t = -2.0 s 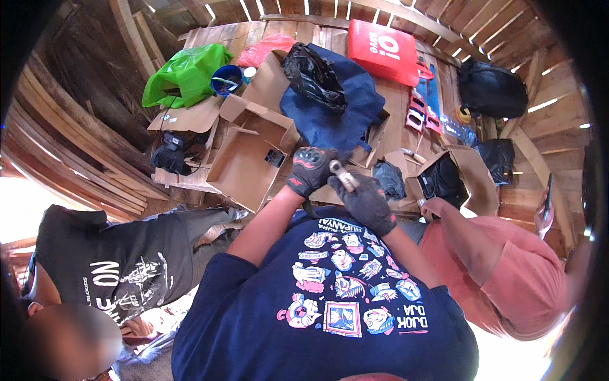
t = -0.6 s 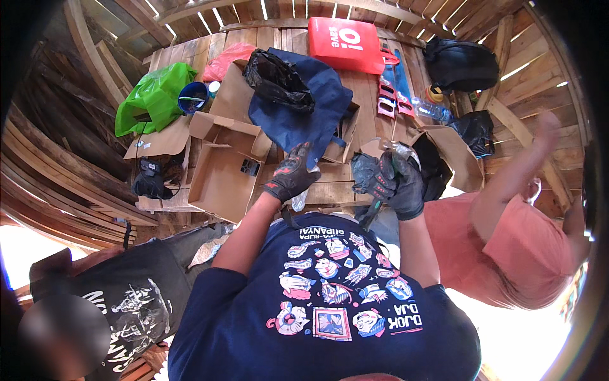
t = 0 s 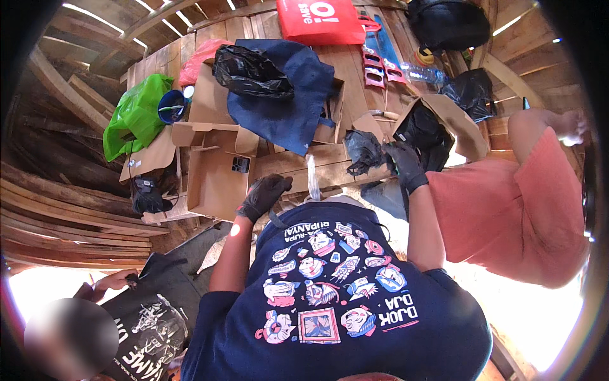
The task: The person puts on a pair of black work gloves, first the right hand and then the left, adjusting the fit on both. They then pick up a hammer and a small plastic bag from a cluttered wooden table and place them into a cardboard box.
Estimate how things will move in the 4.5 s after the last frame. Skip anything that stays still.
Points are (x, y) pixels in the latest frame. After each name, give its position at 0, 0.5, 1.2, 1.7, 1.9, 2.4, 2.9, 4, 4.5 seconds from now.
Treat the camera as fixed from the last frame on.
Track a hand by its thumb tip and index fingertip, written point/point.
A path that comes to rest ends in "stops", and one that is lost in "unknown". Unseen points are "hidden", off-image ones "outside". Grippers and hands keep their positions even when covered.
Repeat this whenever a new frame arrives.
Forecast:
claw hammer with green and black handle: (393, 167) (405, 189) (372, 168) (355, 150) stops
small dark gray plastic bag: (363, 151) (370, 147) (331, 169) (322, 172) (316, 176) (315, 157) (309, 160) (312, 161) (317, 165)
left hand: (289, 180)/(286, 186) (364, 176)/(358, 154) (303, 177)/(303, 175) (287, 174)/(286, 176) (288, 182)/(289, 176) (326, 157)/(317, 154) (282, 160)/(277, 155) (266, 165)/(269, 157) (285, 166)/(281, 154)
right hand: (385, 145)/(383, 149) (409, 166)/(393, 168) (363, 150)/(362, 154) (344, 150)/(350, 144) (314, 163)/(311, 153) (328, 158)/(332, 158) (341, 160)/(344, 157) (365, 170)/(362, 166) (364, 170)/(362, 166)

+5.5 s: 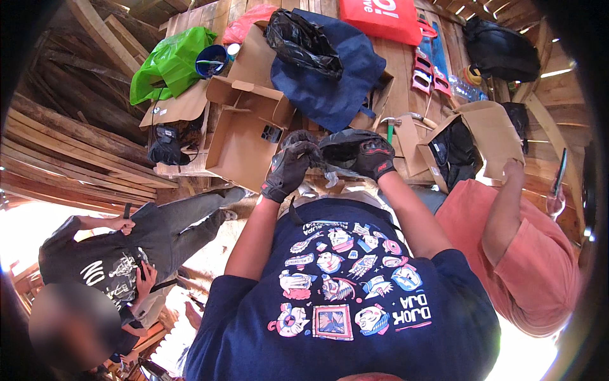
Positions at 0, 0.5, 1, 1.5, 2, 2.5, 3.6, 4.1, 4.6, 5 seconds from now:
claw hammer with green and black handle: (389, 138) (389, 138) (389, 138) (383, 142) (406, 166) (373, 275) (333, 165) (296, 145) (257, 174) (255, 184)
small dark gray plastic bag: (341, 152) (344, 156) (355, 153) (357, 161) (355, 167) (353, 163) (330, 181) (300, 150) (270, 174) (279, 175)
left hand: (310, 156)/(316, 150) (315, 160)/(317, 151) (312, 159)/(316, 149) (320, 171)/(323, 159) (347, 170)/(367, 150) (359, 152)/(365, 143) (341, 170)/(343, 166) (299, 142)/(304, 138) (249, 159)/(254, 161) (249, 162)/(254, 170)
right hand: (347, 161)/(352, 139) (351, 165)/(356, 141) (416, 135)/(415, 129) (379, 149)/(384, 147) (394, 167)/(397, 172) (361, 272)/(357, 274) (336, 184)/(348, 156) (378, 96)/(377, 103) (410, 91)/(414, 93) (413, 70)/(420, 57)

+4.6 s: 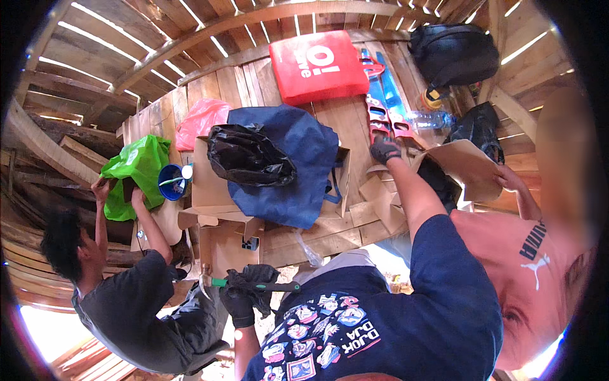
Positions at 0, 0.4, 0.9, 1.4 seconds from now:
claw hammer with green and black handle: (247, 285) (247, 295) (253, 282) (264, 253)
small dark gray plastic bag: (258, 284) (265, 284) (271, 282) (278, 271)
hand saw with pink-red handle: (377, 110) (378, 102) (379, 128) (389, 253)
left hand: (236, 277)/(241, 275) (237, 283)/(243, 286) (241, 273)/(252, 277) (261, 247)/(265, 256)
right hand: (372, 143)/(377, 141) (371, 118)/(374, 102) (377, 142)/(381, 140) (387, 270)/(394, 255)

